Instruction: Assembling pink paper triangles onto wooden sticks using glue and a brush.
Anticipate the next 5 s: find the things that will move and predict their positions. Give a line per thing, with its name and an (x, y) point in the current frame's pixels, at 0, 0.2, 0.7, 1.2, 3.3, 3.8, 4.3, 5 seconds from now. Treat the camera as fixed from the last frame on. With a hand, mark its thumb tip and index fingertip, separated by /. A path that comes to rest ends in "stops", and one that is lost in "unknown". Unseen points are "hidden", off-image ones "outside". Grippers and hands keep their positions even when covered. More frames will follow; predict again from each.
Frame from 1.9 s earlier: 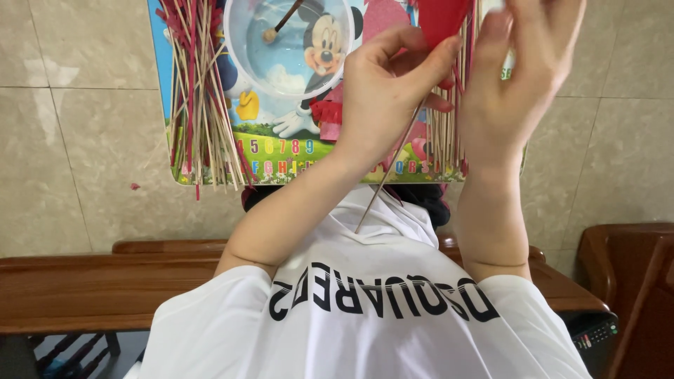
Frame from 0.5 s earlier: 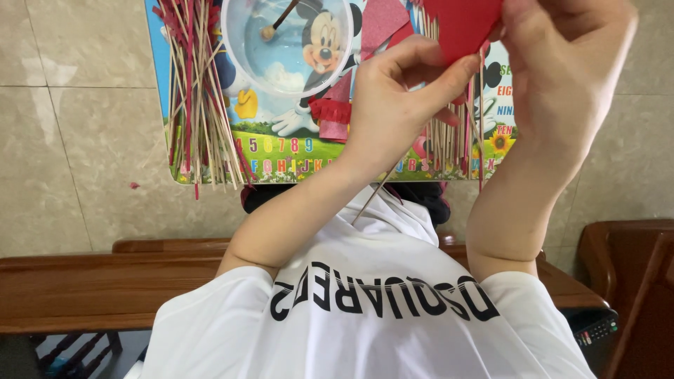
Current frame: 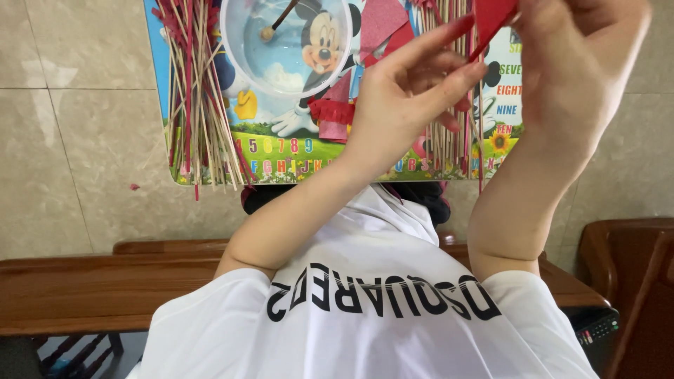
wooden stick with red paper flag: (481, 44) (483, 45) (469, 35) (404, 15) hidden hidden hidden hidden
left hand: (477, 70)/(476, 23) (464, 75)/(469, 63) (456, 66)/(461, 54) (395, 55)/(397, 39) unknown
right hand: outside outside/(547, 3) (479, 30)/(487, 29) (496, 46)/(489, 25) (494, 106)/(485, 91) (494, 104)/(485, 91) (487, 92)/(482, 79) (488, 42)/(488, 37)

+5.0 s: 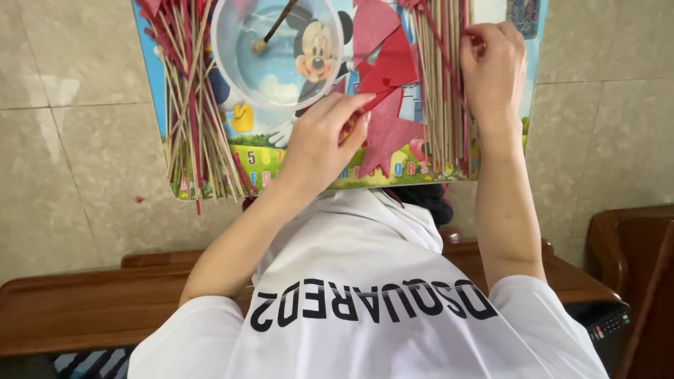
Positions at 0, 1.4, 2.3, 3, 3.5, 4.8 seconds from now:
dark-handled glue brush: (283, 15) (283, 15) (283, 15) (413, 62) (407, 97) (424, 63)
thin wooden stick: hidden hidden (262, 83) (237, 60) (278, 75) (275, 72)
left hand: (364, 119)/(369, 97) (380, 115)/(384, 96) (272, 92)/(278, 79) (236, 80)/(236, 60) (274, 90)/(274, 84) (271, 95)/(266, 84)
right hand: (470, 42)/(470, 36) (525, 33)/(523, 21) (329, 64)/(330, 58) (408, 61)/(395, 54) (421, 115)/(414, 101) (438, 84)/(434, 73)

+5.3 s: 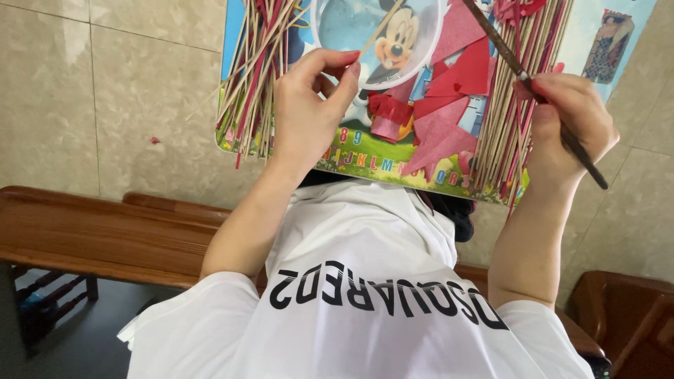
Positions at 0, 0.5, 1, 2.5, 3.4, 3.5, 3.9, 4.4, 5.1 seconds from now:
dark-handled glue brush: (524, 78) (533, 70) (516, 80) (508, 96) (553, 56) (532, 70) (549, 60) (556, 60) (568, 49)
thin wooden stick: (366, 47) (367, 50) (367, 51) (372, 53) (375, 62) (375, 62) (379, 64) stops
left hand: (354, 69)/(354, 57) (355, 72)/(357, 61) (358, 70)/(361, 61) (359, 72)/(365, 65) (359, 78)/(373, 66) (359, 77)/(374, 67) (363, 77)/(378, 70) stops
right hand: (538, 101)/(538, 88) (548, 95)/(548, 78) (531, 107)/(529, 93) (548, 115)/(537, 98) (566, 97)/(570, 74) (551, 107)/(552, 85) (575, 97)/(574, 71) (580, 95)/(584, 74) (591, 89)/(597, 61)

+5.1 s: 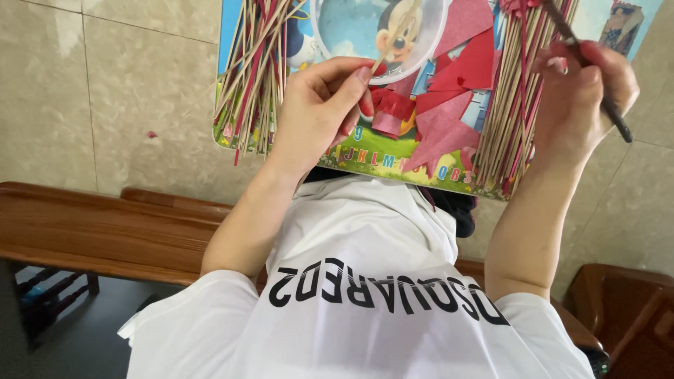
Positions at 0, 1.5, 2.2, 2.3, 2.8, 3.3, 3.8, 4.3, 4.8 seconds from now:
dark-handled glue brush: (571, 42) (500, 91) (499, 93) (502, 90) (520, 74) (553, 51) (564, 44) (559, 51) (531, 66)
right hand: (594, 83)/(601, 54) (540, 114)/(533, 95) (527, 120)/(524, 99) (532, 117)/(531, 96) (554, 106)/(554, 85) (571, 90)/(574, 66) (583, 76)/(583, 57) (582, 82)/(583, 62) (567, 92)/(568, 79)

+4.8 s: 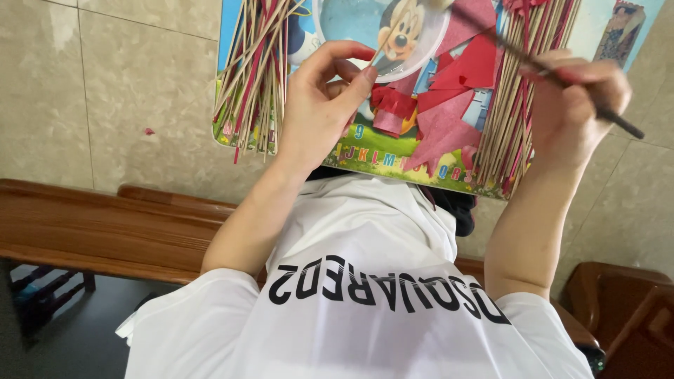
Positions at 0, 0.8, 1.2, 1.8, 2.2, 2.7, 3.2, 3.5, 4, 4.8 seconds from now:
dark-handled glue brush: (533, 64) (528, 62) (500, 86) (487, 20) outside stops
thin wooden stick: (378, 54) (375, 53) (364, 45) (344, 37) (497, 83) (583, 148) (596, 138) (579, 130) (595, 124) (587, 97)
pink paper triangle: (469, 21) (469, 21) (469, 21) (469, 21) (469, 21) (494, 13) (518, 6) (563, 55) (562, 60) (595, 14)
left hand: (373, 76)/(372, 57) (370, 77)/(366, 56) (362, 69)/(359, 50) (339, 58)/(334, 44) (486, 100)/(487, 77) (465, 27)/outside (495, 22)/outside (555, 74)/outside (551, 97)/(558, 79) (610, 23)/(614, 18)
right hand: (569, 90)/(570, 77) (561, 93)/(558, 74) (537, 110)/(531, 92) (486, 17)/(485, 23) (514, 89)/(509, 74) outside/(651, 127) (638, 96)/(617, 102) (612, 79)/(593, 67) (570, 96)/(577, 90) (585, 111)/(571, 103)

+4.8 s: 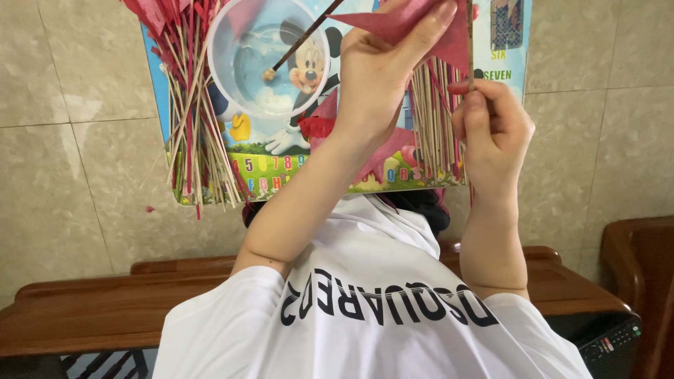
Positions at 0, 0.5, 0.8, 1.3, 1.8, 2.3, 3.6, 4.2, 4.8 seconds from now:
thin wooden stick: (471, 82) (470, 83) (468, 83) (468, 81) (458, 83) (454, 85) (461, 83) (466, 91) (458, 100)
pink paper triangle: (419, 23) (416, 22) (409, 26) (407, 23) (403, 27) (411, 29) (406, 35) (415, 39) (404, 41)
left hand: (440, 24)/(447, 17) (446, 28)/(456, 21) (450, 22)/(460, 11) (448, 22)/(458, 11) (435, 16)/(442, 9) (435, 25)/(437, 3) (430, 18)/(433, 14) (447, 30)/(453, 25) (439, 33)/(445, 30)
right hand: (474, 94)/(460, 91) (473, 94)/(462, 90) (469, 95)/(460, 86) (470, 92)/(469, 77) (462, 96)/(461, 83) (457, 97)/(456, 85) (462, 103)/(461, 72) (487, 53)/(475, 50) (454, 63)/(468, 48)

